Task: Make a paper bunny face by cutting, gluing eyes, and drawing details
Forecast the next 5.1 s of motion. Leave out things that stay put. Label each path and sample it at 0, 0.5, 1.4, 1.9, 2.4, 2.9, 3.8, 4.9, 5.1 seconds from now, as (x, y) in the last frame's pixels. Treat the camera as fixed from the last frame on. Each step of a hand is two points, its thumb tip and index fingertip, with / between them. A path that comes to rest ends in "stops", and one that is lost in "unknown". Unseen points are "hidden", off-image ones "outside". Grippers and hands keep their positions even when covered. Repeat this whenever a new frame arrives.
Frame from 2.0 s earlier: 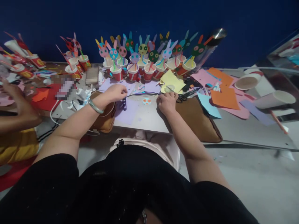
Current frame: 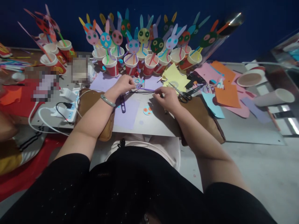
small purple paper strip: hidden (137, 91) (143, 97) (143, 97) (143, 97) (144, 96) (147, 95) (151, 95) (150, 92)
bright blue paper scrap: (140, 84) (146, 82) (149, 87) (150, 89) (154, 89) stops
left hand: (134, 87)/(132, 88) (143, 90)/(137, 86) (139, 81)/(138, 81) (135, 76)/(132, 76) (128, 67)/(121, 66) (128, 59)/(122, 65) (144, 96)/(138, 95) (141, 100)/(138, 99) (144, 94)/(141, 94)
right hand: (153, 94)/(153, 94) (139, 83)/(145, 88) (147, 78)/(153, 87) (151, 76)/(151, 83) (165, 69)/(164, 79) (126, 85)/(127, 84) (152, 93)/(155, 93) (154, 96)/(157, 97) (154, 94)/(157, 96)

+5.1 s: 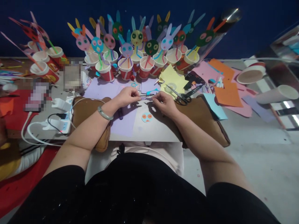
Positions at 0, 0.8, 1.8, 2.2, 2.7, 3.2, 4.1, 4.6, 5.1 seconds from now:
small purple paper strip: (147, 98) (147, 102) (148, 100) (147, 100) (148, 102) (150, 103) (150, 98) stops
left hand: (141, 99)/(138, 99) (147, 102)/(144, 102) (147, 104)/(145, 106) (144, 100)/(141, 100) (145, 98)/(144, 98) (147, 102)/(145, 105) (151, 103)/(146, 102) stops
right hand: (151, 99)/(154, 100) (148, 104)/(149, 105) (149, 99)/(152, 103) (146, 107)/(147, 105) (148, 101)/(151, 99) (147, 105)/(148, 99) (151, 103)/(150, 102) (151, 102)/(156, 98) (158, 93)/(154, 99)

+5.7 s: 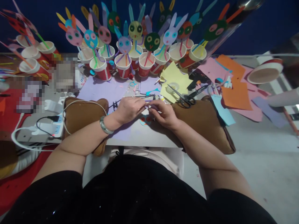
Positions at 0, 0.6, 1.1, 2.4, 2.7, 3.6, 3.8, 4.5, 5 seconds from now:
small purple paper strip: (148, 105) (153, 104) (153, 101) (147, 105) (161, 98) (151, 100) (145, 106) (145, 110) (146, 112)
left hand: (148, 106)/(142, 107) (148, 105)/(149, 106) (144, 103)/(147, 103) (151, 109)/(144, 107) (146, 104)/(143, 104) (140, 106)/(140, 104) (142, 104)/(141, 105) (137, 110)/(140, 114) (141, 110)/(144, 112)
right hand: (149, 110)/(146, 106) (156, 102)/(155, 103) (155, 101)/(151, 104) (148, 105)/(151, 112) (163, 92)/(155, 102) (147, 105)/(145, 100) (145, 106)/(145, 99) (154, 112)/(145, 111) (154, 112)/(145, 111)

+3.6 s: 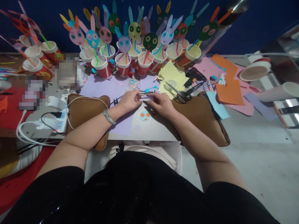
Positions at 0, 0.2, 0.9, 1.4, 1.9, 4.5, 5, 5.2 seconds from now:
small purple paper strip: (150, 96) (145, 102) (145, 107) stops
left hand: (140, 103)/(140, 101) (142, 101)/(141, 101) (137, 107)/(140, 110) (141, 107)/(144, 109) (138, 102)/(144, 103) unknown
right hand: (147, 101)/(144, 97) (144, 102)/(144, 96) (153, 108)/(145, 107) (153, 108)/(145, 107) (153, 109)/(145, 107) (154, 122)/(152, 123) (161, 100)/(166, 102) (163, 98)/(167, 98)

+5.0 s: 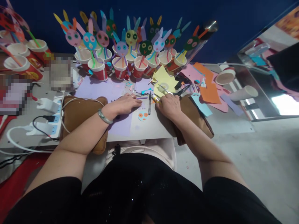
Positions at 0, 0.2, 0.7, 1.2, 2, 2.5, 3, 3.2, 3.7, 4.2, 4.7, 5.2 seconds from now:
yellow glue pen: (156, 99) (160, 95) (156, 97) (150, 102) (151, 103) (149, 104) (156, 101) (150, 103) (153, 102) (152, 102) (149, 103) (148, 105)
left hand: (133, 106)/(138, 110) (134, 107)/(138, 110) (136, 104)/(142, 103) stops
right hand: (156, 101)/(160, 102) (158, 99)/(162, 99) (153, 100)/(153, 98) (148, 105)/(147, 102) (149, 105)/(148, 102) (146, 106)/(146, 104) (152, 103)/(152, 99) (147, 106)/(147, 103) (149, 105)/(150, 101) (149, 105)/(149, 101) (146, 105)/(147, 102) (145, 107)/(145, 105)

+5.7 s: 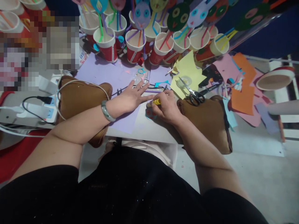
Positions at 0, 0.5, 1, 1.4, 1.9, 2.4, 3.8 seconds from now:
yellow glue pen: (156, 103) (163, 97) (159, 98) (156, 98) (158, 97) (157, 97) (162, 98)
right hand: (153, 104)/(153, 101) (158, 97)/(160, 95) (153, 101)/(155, 99) (149, 100)/(152, 99) (151, 99)/(154, 97) (150, 99)/(152, 98) (156, 100)/(159, 99)

